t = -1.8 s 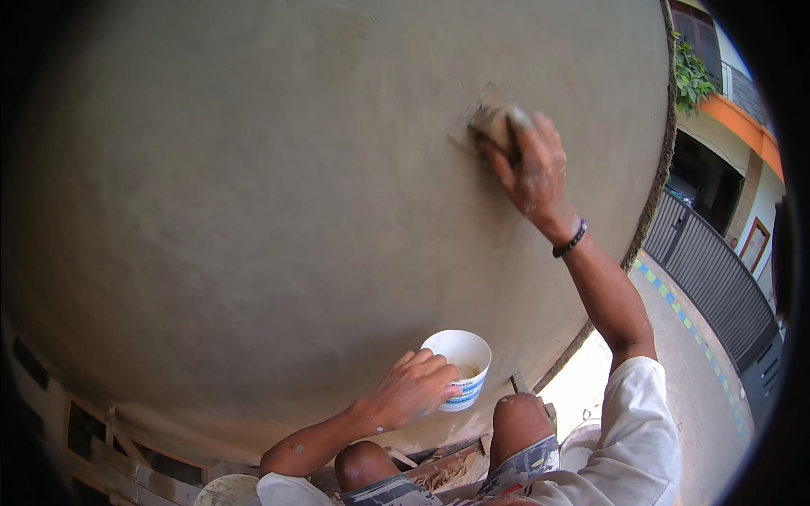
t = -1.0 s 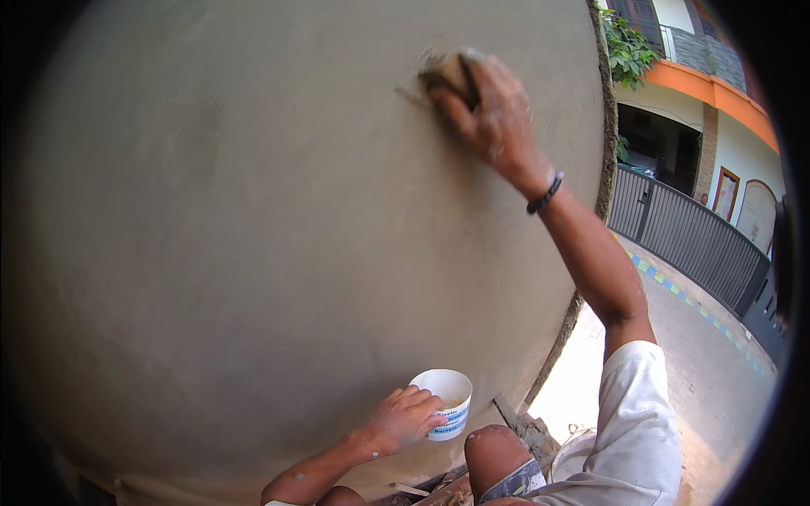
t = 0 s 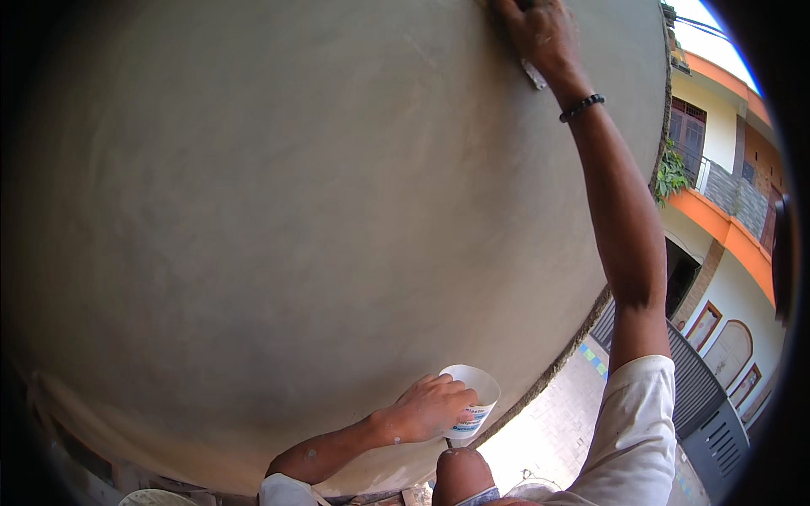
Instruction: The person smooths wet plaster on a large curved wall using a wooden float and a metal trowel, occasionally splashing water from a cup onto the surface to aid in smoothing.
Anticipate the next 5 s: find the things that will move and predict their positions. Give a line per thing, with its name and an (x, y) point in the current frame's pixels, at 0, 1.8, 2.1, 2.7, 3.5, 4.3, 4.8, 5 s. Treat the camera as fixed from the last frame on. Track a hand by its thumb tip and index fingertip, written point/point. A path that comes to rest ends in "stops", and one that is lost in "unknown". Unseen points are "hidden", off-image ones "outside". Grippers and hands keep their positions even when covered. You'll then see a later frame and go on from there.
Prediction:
metal trowel with wooden handle: (521, 32) (587, 256) (483, 336) (517, 317) (525, 244) (575, 253) (552, 202) (616, 136)
white plastic cup with blue label: (468, 401) (404, 428) (397, 419) (364, 431) (389, 421) (396, 420) stops
left hand: (472, 417)/(465, 409) (409, 444)/(403, 436) (391, 443)/(384, 434) (348, 450)/(340, 441) (382, 441)/(374, 432) (396, 436)/(389, 428) (396, 441)/(389, 434) (401, 438)/(395, 430)
right hand: outside (554, 241)/(571, 235) (482, 339)/(496, 319) (488, 328)/(509, 319) (496, 298)/(519, 281) (569, 237)/(584, 237) (560, 185)/(579, 180) (614, 121)/(627, 127)

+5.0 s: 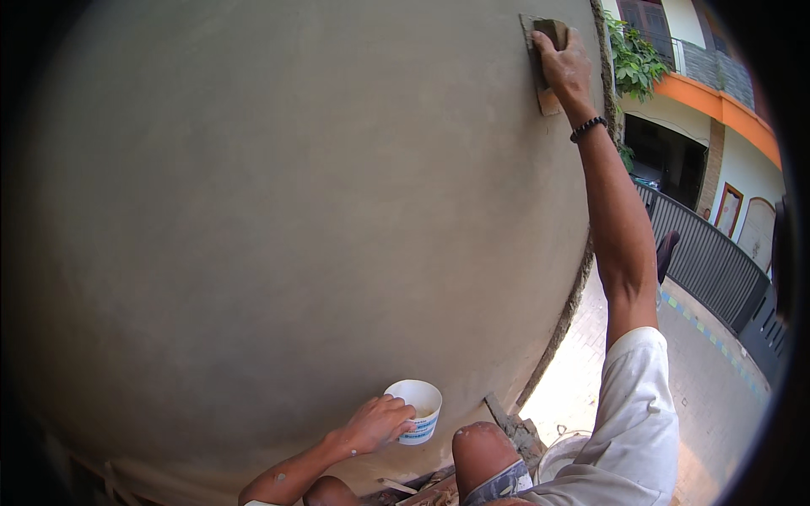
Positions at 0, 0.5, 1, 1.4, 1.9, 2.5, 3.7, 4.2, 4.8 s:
metal trowel with wooden handle: (547, 53) outside outside (393, 89) (387, 284) (401, 313) (483, 257) (466, 309) (541, 324)
white plastic cup with blue label: (414, 411) (420, 407) (417, 415) (417, 411) (377, 412) outside outside hidden hidden
left hand: (414, 427)/(408, 421) (416, 426)/(412, 419) (412, 429)/(409, 423) (405, 430)/(407, 422) (370, 444)/(367, 437) outside (291, 489)/(281, 477) (364, 436)/(356, 423) (426, 408)/(422, 398)
right hand: (536, 38)/(558, 39) outside outside (380, 75)/(400, 48) (404, 275)/(387, 263) (416, 313)/(385, 309) (467, 286)/(480, 270) (471, 314)/(482, 295) (542, 333)/(548, 317)

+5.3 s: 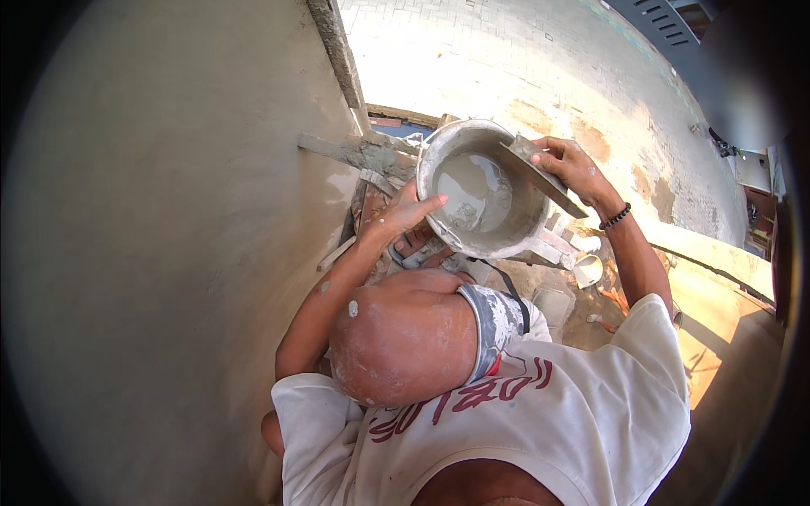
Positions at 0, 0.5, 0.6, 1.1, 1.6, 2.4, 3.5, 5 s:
metal trowel with wooden handle: (542, 175) (525, 200) (525, 199) (500, 197) (492, 225) (509, 198) hidden hidden
small bucket of grey plaster: (482, 190) (503, 210) (506, 209) (509, 207) (504, 208) (488, 193) (461, 201) (461, 201)
left hand: (440, 199)/(432, 181) (467, 205)/(476, 164) (466, 204)/(476, 163) (465, 206)/(474, 164) (480, 191)/(474, 161) (407, 165)/(437, 168) (254, 212)/(268, 206) (280, 217)/(286, 205)
right hand: (531, 156)/(530, 151) (522, 178)/(524, 179) (523, 177)/(523, 179) (503, 177)/(504, 180) (486, 195)/(480, 200) (507, 181)/(493, 184) unknown

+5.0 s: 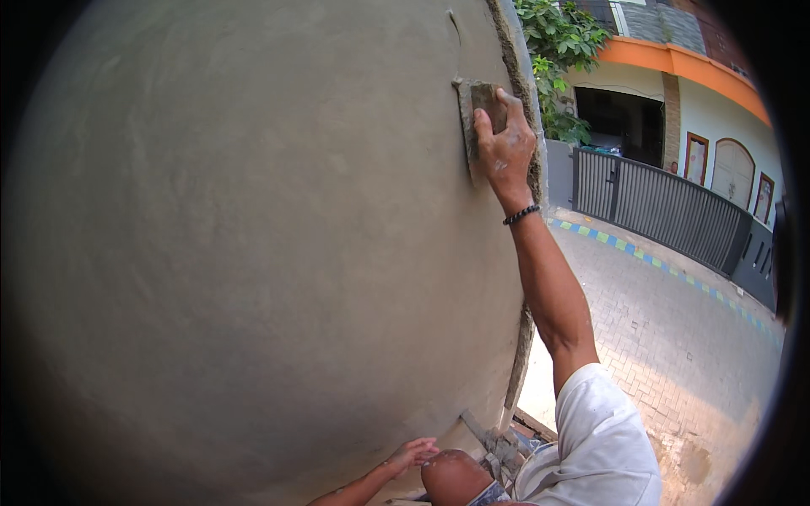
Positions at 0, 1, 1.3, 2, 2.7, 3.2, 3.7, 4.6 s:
metal trowel with wooden handle: (485, 124) (452, 157) (476, 226) (478, 260) (392, 240) (420, 185) (433, 222) (446, 228)
left hand: (429, 445)/(434, 442) (435, 451)/(439, 448) (430, 453)/(435, 449) (426, 454)/(431, 450) (428, 449)/(434, 445) (414, 452)/(419, 447) stops
right hand: (481, 113)/(500, 92) (454, 142)/(469, 117) (479, 206)/(490, 177) (480, 248)/(493, 224) (404, 230)/(407, 185) (424, 172)/(431, 132) (441, 211)/(450, 174) (438, 229)/(453, 191)

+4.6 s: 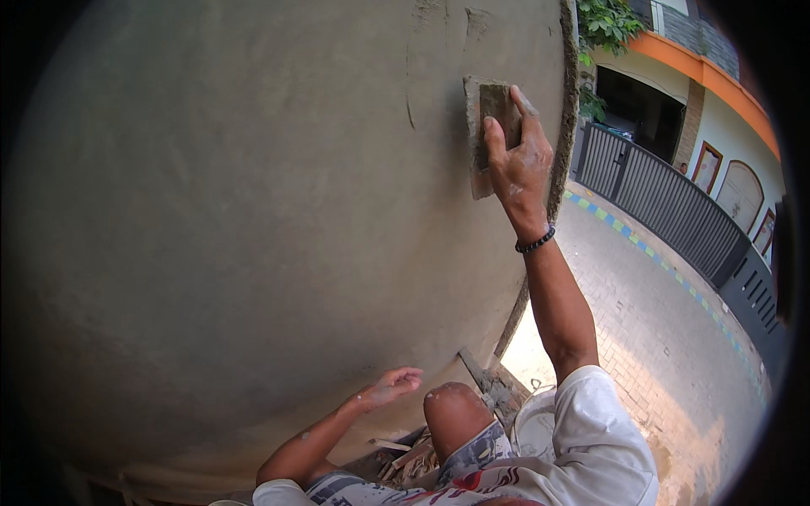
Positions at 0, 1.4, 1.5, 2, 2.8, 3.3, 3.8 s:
metal trowel with wooden handle: (491, 129) (429, 226) (447, 220) (428, 137) (576, 126) (538, 124) (541, 30)
left hand: (416, 385)/(421, 375) (425, 384)/(430, 362) (426, 384)/(431, 361) (425, 388)/(430, 366) (369, 266)/(367, 218) (365, 249)/(356, 193) (373, 256)/(356, 202)
right hand: (483, 130)/(503, 96) (439, 207)/(448, 169) (454, 190)/(460, 152) (433, 127)/(446, 84) (582, 110)/(585, 96) (541, 120)/(560, 96) (546, 20)/(562, 3)

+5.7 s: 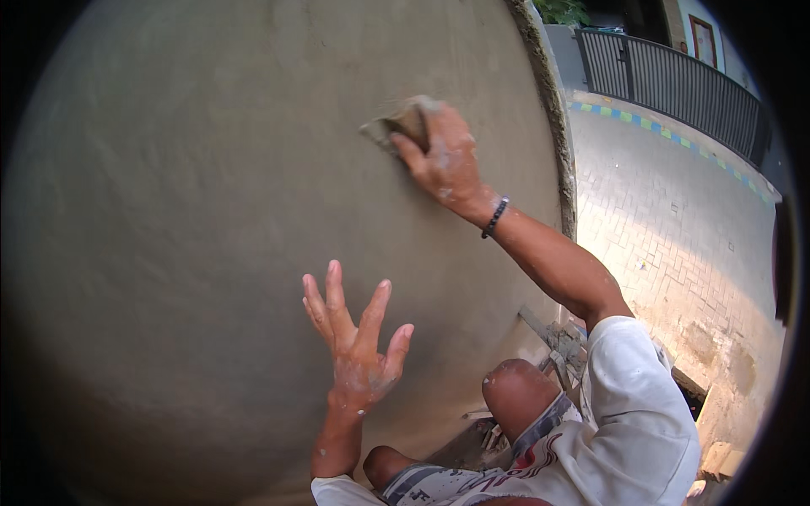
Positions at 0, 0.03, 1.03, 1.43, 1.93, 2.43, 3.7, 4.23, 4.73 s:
metal trowel with wooden handle: (405, 126) (356, 124) (475, 67) (501, 81) (465, 41) (511, 140) (436, 32) outside (438, 31)
right hand: (431, 116)/(455, 89) (382, 112)/(404, 76) (444, 47)/(476, 61) (495, 53)/(511, 76) (480, 17)/(507, 39) (513, 114)/(523, 142) (459, 1)/(494, 32) outside (425, 8)/(461, 34)

